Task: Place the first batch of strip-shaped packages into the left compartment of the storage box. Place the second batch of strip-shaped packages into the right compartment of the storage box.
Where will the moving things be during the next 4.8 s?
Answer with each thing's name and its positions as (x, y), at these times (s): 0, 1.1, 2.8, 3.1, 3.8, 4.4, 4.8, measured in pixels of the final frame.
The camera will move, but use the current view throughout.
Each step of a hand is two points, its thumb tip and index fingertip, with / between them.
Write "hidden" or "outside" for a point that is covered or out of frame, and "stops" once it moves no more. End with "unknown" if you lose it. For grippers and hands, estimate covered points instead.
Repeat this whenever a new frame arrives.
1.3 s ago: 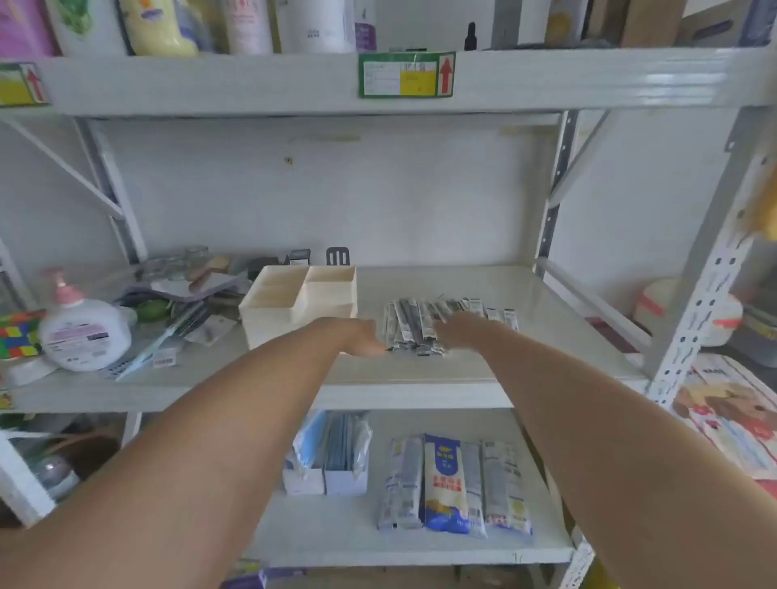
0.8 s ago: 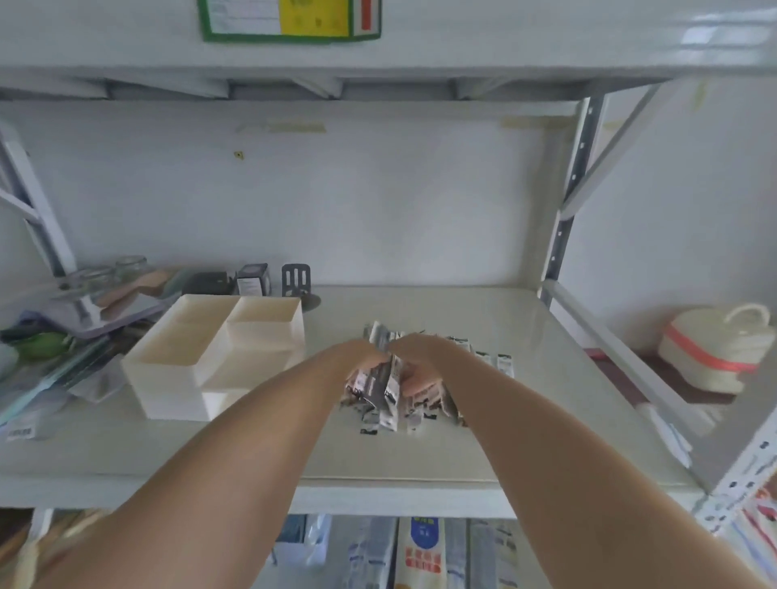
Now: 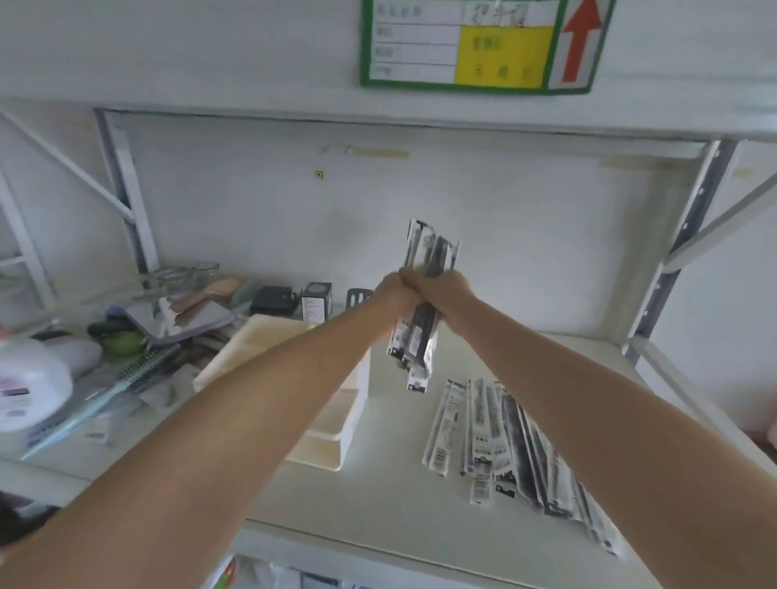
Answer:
first bundle of black-and-white strip packages: (421, 304) (277, 284) (263, 310) stops
second bundle of black-and-white strip packages: (469, 431) (469, 431) (469, 431) (538, 439) (480, 393) (323, 261) (314, 262)
left hand: (421, 289)/(421, 286) (291, 301)/(292, 278) (539, 408)/(471, 397) (541, 422)/(497, 417) (474, 371)/(473, 375) (375, 243)/(379, 239) (364, 264)/(366, 238)
right hand: (394, 268)/(417, 286) (301, 280)/(285, 297) (551, 399)/(556, 418) (530, 407)/(530, 417) (508, 348)/(506, 356) (372, 230)/(363, 234) (352, 246)/(345, 253)

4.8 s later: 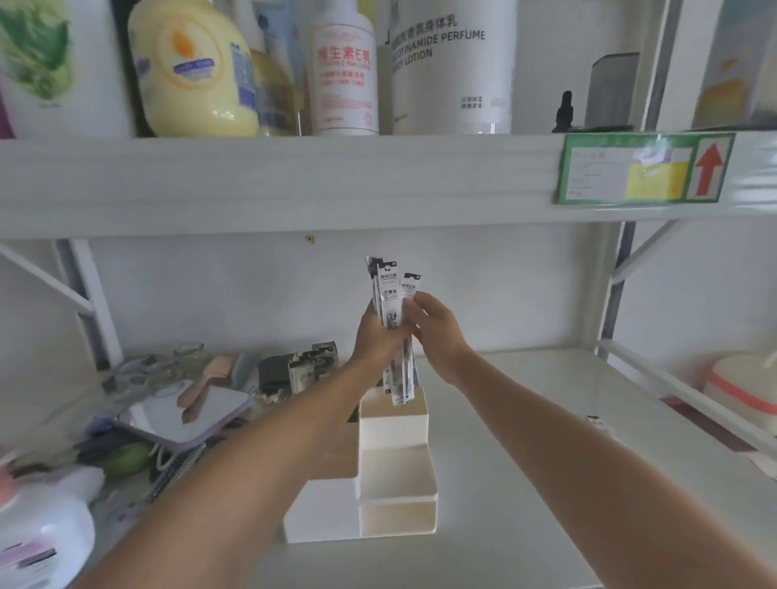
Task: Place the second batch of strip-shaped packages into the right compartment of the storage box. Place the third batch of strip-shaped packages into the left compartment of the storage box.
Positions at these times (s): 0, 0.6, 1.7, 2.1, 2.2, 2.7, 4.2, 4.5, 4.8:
second bundle of black-and-white strip packages: (395, 330) (396, 356) (413, 363) stops
third bundle of black-and-white strip packages: (597, 425) (597, 425) (597, 425) (597, 425) (597, 425) (593, 460) (480, 340) (332, 342) (316, 370)
single strip package: hidden hidden hidden hidden (434, 431) (599, 469) hidden hidden hidden
left hand: (411, 321)/(406, 297) (415, 358)/(407, 344) (339, 322)/(327, 311) (199, 545)/(228, 549) (262, 548)/(273, 543) (564, 452)/(559, 452) (479, 334)/(507, 337) (355, 340)/(360, 326) (336, 365)/(334, 362)
right hand: (404, 307)/(394, 314) (405, 356)/(402, 351) (449, 382)/(434, 378) (415, 427)/(410, 427) (422, 435)/(426, 434) (587, 459)/(596, 455) (471, 323)/(477, 325) (344, 333)/(329, 330) (311, 369)/(302, 367)

